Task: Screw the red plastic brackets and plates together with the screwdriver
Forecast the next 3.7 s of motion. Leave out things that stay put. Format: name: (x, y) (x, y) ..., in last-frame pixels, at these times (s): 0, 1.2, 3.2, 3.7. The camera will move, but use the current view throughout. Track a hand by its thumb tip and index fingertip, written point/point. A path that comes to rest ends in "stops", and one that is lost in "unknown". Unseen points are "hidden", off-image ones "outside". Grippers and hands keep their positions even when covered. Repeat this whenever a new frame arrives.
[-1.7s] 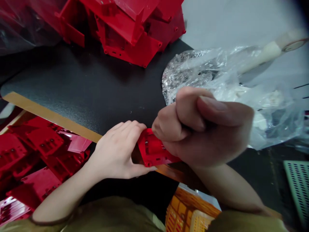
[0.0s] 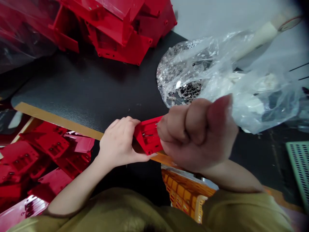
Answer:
red plastic bracket plate: (155, 135) (151, 137) (156, 145) (154, 146)
left hand: (154, 150)/(141, 126) (152, 150)/(140, 127) (151, 152)/(140, 139) (154, 151)/(142, 129)

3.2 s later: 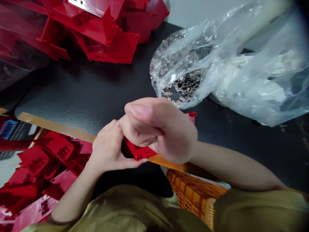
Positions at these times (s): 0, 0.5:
left hand: (144, 153)/(132, 140) (146, 152)/(134, 130)

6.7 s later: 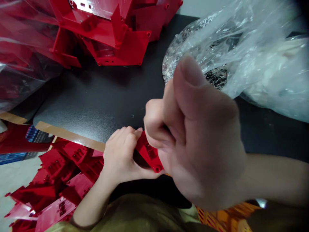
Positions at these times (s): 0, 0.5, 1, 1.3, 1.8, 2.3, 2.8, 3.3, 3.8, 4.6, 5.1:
red plastic bracket plate: hidden hidden hidden (179, 154) (177, 145) (150, 135) (158, 136) (157, 133) (157, 131) stops
screwdriver with red and dark handle: hidden hidden hidden hidden hidden hidden (208, 138) (196, 150) (193, 152) (184, 154) (183, 154)

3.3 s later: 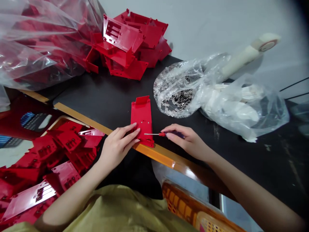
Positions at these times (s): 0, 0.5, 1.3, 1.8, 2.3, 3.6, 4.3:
screwdriver with red and dark handle: (164, 135) (161, 135) (156, 136) (156, 137) (157, 137) (158, 134) (160, 138)
left hand: (137, 140)/(140, 130) (138, 139)/(141, 129) (141, 140)/(142, 124) (140, 141)/(143, 122) (140, 139)/(141, 124) (140, 133)/(142, 121) (134, 150)/(136, 139)
right hand: (165, 135)/(160, 134) (161, 138)/(157, 135) (158, 138)/(153, 136) (157, 138)/(155, 139) (158, 139)/(156, 138) (154, 133)/(160, 138) (156, 138)/(154, 141)

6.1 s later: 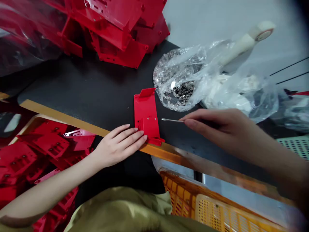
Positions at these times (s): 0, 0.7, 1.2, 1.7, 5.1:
screwdriver with red and dark handle: (189, 122) (173, 136) (172, 136) (173, 135) (180, 140)
left hand: (134, 147)/(147, 140) (156, 133)/(157, 114) (159, 135)/(153, 119) unknown
right hand: (181, 127)/(179, 129) (170, 137)/(165, 135) (170, 136)/(165, 135) (169, 135)/(165, 135) (180, 137)/(176, 139)

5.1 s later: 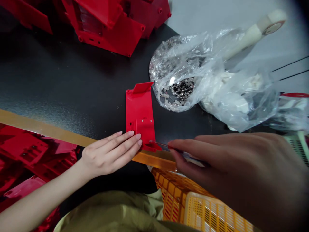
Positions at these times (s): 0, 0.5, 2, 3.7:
screwdriver with red and dark handle: (180, 152) (175, 153) (211, 127) hidden
right hand: (181, 150)/(174, 150) (185, 153)/(187, 164) (209, 134)/(198, 126) (157, 126)/(198, 158)

